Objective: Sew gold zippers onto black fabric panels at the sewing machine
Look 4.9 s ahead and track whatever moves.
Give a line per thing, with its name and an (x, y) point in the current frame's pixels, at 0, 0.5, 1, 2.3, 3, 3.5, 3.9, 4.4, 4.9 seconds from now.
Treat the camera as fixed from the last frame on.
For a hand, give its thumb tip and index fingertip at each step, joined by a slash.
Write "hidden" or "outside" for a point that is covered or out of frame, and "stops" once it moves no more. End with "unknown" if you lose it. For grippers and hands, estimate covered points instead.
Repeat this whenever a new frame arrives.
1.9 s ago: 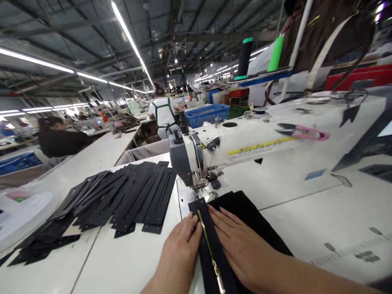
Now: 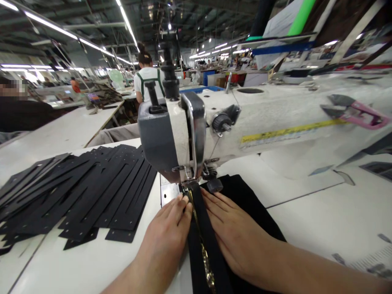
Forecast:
black fabric panel with gold zipper: (217, 237) (217, 240) (224, 225) (223, 201) (222, 187) (210, 197) (211, 197) (220, 193) (216, 181)
left hand: (186, 217)/(195, 207) (187, 213)/(195, 204) (178, 211)/(189, 203) (185, 206)/(189, 203) (179, 216)/(193, 209) (181, 236)/(198, 217) (182, 230)/(201, 214) (189, 237)/(198, 231) (185, 218)/(191, 213)
right hand: (211, 230)/(190, 206) (209, 226)/(190, 203) outside/(207, 292) (212, 241)/(197, 242) (191, 212)/(186, 204) (198, 196)/(199, 201) unknown

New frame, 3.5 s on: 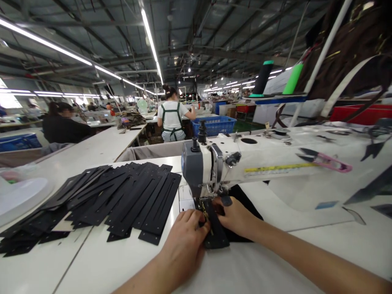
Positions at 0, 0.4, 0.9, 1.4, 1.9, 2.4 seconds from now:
black fabric panel with gold zipper: (224, 214) (224, 214) (232, 211) (229, 201) (225, 198) (223, 198)
left hand: (199, 244)/(213, 230) (200, 239)/(216, 228) (206, 244)/(214, 242) (203, 227)/(207, 226) (201, 217)/(205, 216) (201, 213)/(203, 215)

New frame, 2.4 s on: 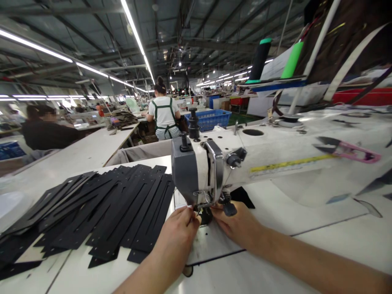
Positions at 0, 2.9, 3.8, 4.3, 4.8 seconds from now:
black fabric panel with gold zipper: (224, 201) (251, 250) (247, 252) (242, 254) (241, 244)
left hand: (200, 222)/(202, 224) (202, 239)/(206, 234) (194, 229)/(203, 229) (197, 224)/(203, 224) (197, 221)/(200, 224)
right hand: (216, 214)/(211, 221) (238, 197)/(244, 199) (212, 230)/(205, 219) (216, 220)/(204, 216) (217, 218)/(204, 216)

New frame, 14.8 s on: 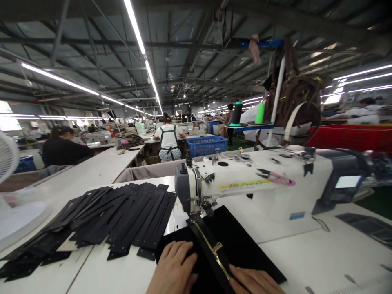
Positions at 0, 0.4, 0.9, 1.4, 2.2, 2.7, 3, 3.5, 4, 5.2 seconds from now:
black fabric panel with gold zipper: (220, 249) (221, 258) (226, 233) (222, 259) (216, 234) (220, 242) (224, 258) (218, 254) (224, 266) (226, 259)
left hand: (189, 278)/(200, 259) (209, 246)/(216, 241) (201, 224)/(207, 226) (191, 268)/(204, 262) unknown

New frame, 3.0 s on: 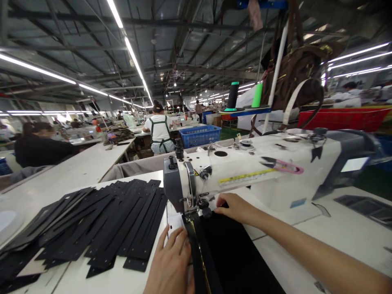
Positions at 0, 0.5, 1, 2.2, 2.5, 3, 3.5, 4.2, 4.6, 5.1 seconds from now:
black fabric panel with gold zipper: (224, 257) (218, 256) (225, 270) (227, 263) (223, 261) (217, 242) (213, 230) (212, 228) (215, 221) (216, 220)
left hand: (190, 269)/(195, 247) (185, 265)/(188, 232) (188, 270)/(198, 239) (188, 280)/(203, 256) (187, 272)/(201, 251) (187, 248)/(198, 242) (186, 233)/(194, 233) (185, 245)/(199, 238) (187, 252)/(196, 242) (191, 243)/(198, 243)
right hand: (217, 208)/(219, 208) (204, 233)/(196, 225) (203, 238)/(192, 226) outside/(208, 290) (210, 265)/(197, 241) (205, 246)/(194, 226) (199, 227)/(191, 223) (198, 215)/(200, 219) (204, 251)/(194, 246) (204, 249)/(194, 243)

